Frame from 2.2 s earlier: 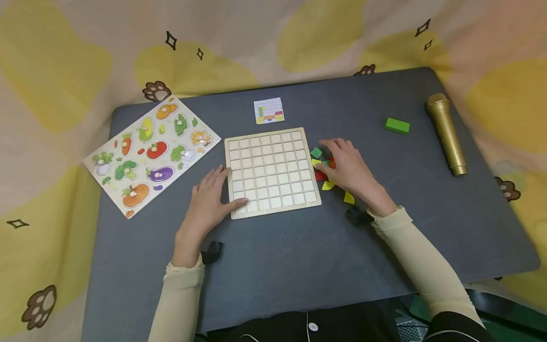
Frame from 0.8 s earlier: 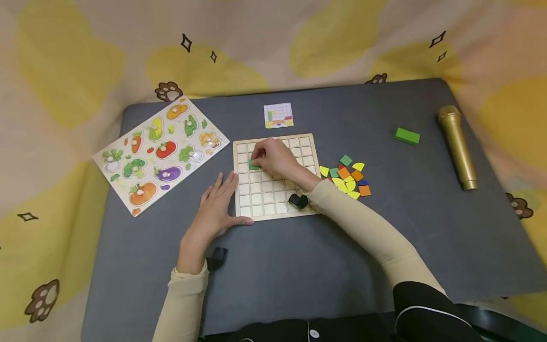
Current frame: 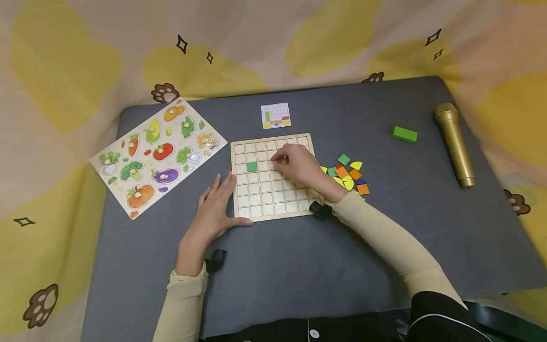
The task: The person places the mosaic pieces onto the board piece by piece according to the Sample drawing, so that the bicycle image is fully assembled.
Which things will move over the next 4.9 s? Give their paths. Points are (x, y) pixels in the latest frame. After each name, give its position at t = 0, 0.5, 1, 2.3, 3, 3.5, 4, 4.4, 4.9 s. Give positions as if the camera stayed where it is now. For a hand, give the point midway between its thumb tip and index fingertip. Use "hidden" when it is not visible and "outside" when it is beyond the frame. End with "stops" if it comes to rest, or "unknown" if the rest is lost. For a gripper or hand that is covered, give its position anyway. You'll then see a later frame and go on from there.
green square tile: (332, 172) (332, 172) (330, 169) (252, 178) stops
green square tile: (344, 160) (344, 160) (344, 160) (344, 160) (344, 160) (344, 160) (321, 154) (272, 174) (254, 188)
right hand: (271, 163) (327, 170) (330, 168) (249, 176) (311, 163) (343, 161) (319, 155) (269, 173) (249, 187)

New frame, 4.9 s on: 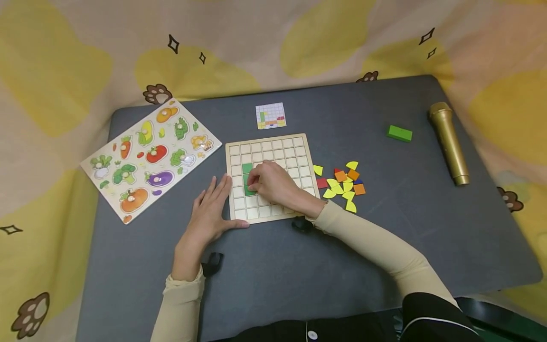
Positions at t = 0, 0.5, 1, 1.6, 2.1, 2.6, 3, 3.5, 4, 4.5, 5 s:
yellow quarter-circle tile: (318, 170) (318, 170) (319, 168) (319, 167) (284, 158) (258, 168) stops
yellow quarter-circle tile: (332, 183) (332, 183) (332, 183) (332, 183) (332, 183) (332, 183) (332, 183) (332, 183) (332, 183) (330, 182) (321, 176)
right hand: (245, 188) (247, 188) (291, 175) (314, 167) (283, 160) (256, 167) (259, 168) (308, 164) (330, 181) (329, 184) (313, 179)

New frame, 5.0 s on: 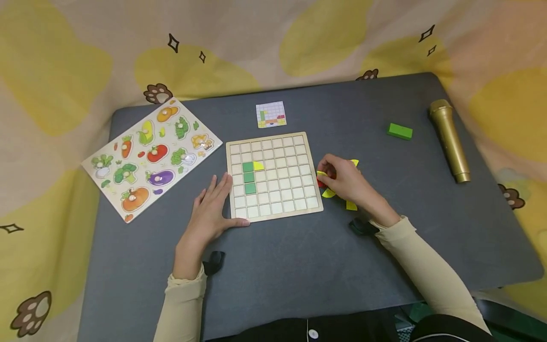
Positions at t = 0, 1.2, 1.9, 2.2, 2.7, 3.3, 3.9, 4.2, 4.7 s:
yellow quarter-circle tile: (321, 174) (241, 204) stops
yellow quarter-circle tile: (328, 193) (328, 193) (328, 193) (329, 192) (327, 189) (265, 198) (251, 201) stops
right hand: (314, 177) (235, 201) (274, 199) (313, 190) (321, 190) (262, 199) (249, 200) (269, 203) (331, 194)

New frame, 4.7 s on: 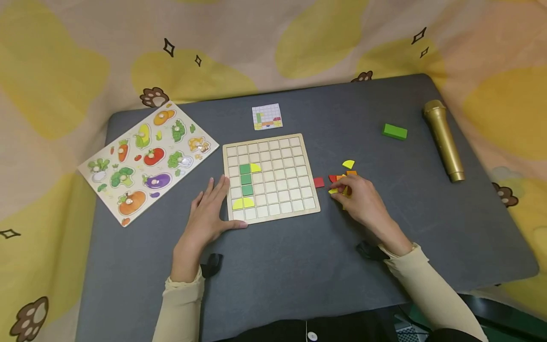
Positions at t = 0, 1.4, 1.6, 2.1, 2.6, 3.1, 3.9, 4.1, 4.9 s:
yellow quarter-circle tile: (334, 191) (246, 209) (237, 212) stops
yellow quarter-circle tile: (346, 196) (346, 196) (346, 196) (346, 196) (346, 196) (346, 196) (343, 204) (331, 195) (248, 212)
right hand: (327, 194) (245, 212) (235, 214) (238, 210) (285, 194) (341, 195) (338, 207) (325, 198) (245, 211)

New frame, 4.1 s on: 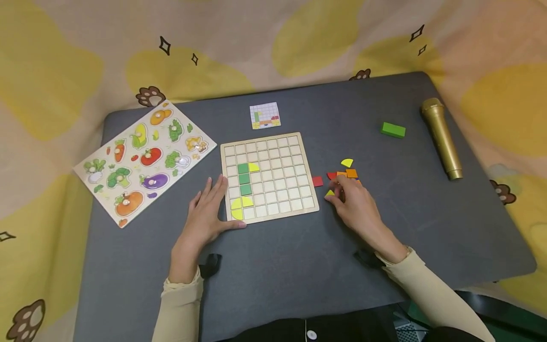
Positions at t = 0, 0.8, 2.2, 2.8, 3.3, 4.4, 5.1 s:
yellow quarter-circle tile: (330, 194) (247, 212) stops
orange square tile: (341, 174) (341, 174) (342, 177) (322, 176) (266, 195) (259, 199) (259, 199)
right hand: (323, 197) (244, 210) (334, 175) (317, 178) (262, 197) (283, 193) (346, 176)

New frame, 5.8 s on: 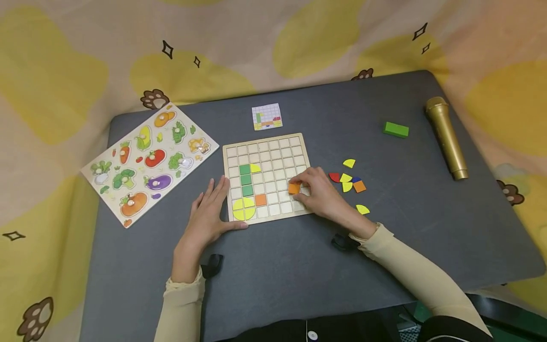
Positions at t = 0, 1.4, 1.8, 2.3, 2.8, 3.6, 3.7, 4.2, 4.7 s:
orange square tile: (294, 188) (272, 198) stops
orange square tile: (359, 186) (359, 186) (361, 188) (358, 185) (295, 194) (285, 197) stops
right hand: (289, 190) (312, 189) (353, 187) (349, 184) (291, 195) (281, 196) (283, 196) (288, 196) (349, 180)

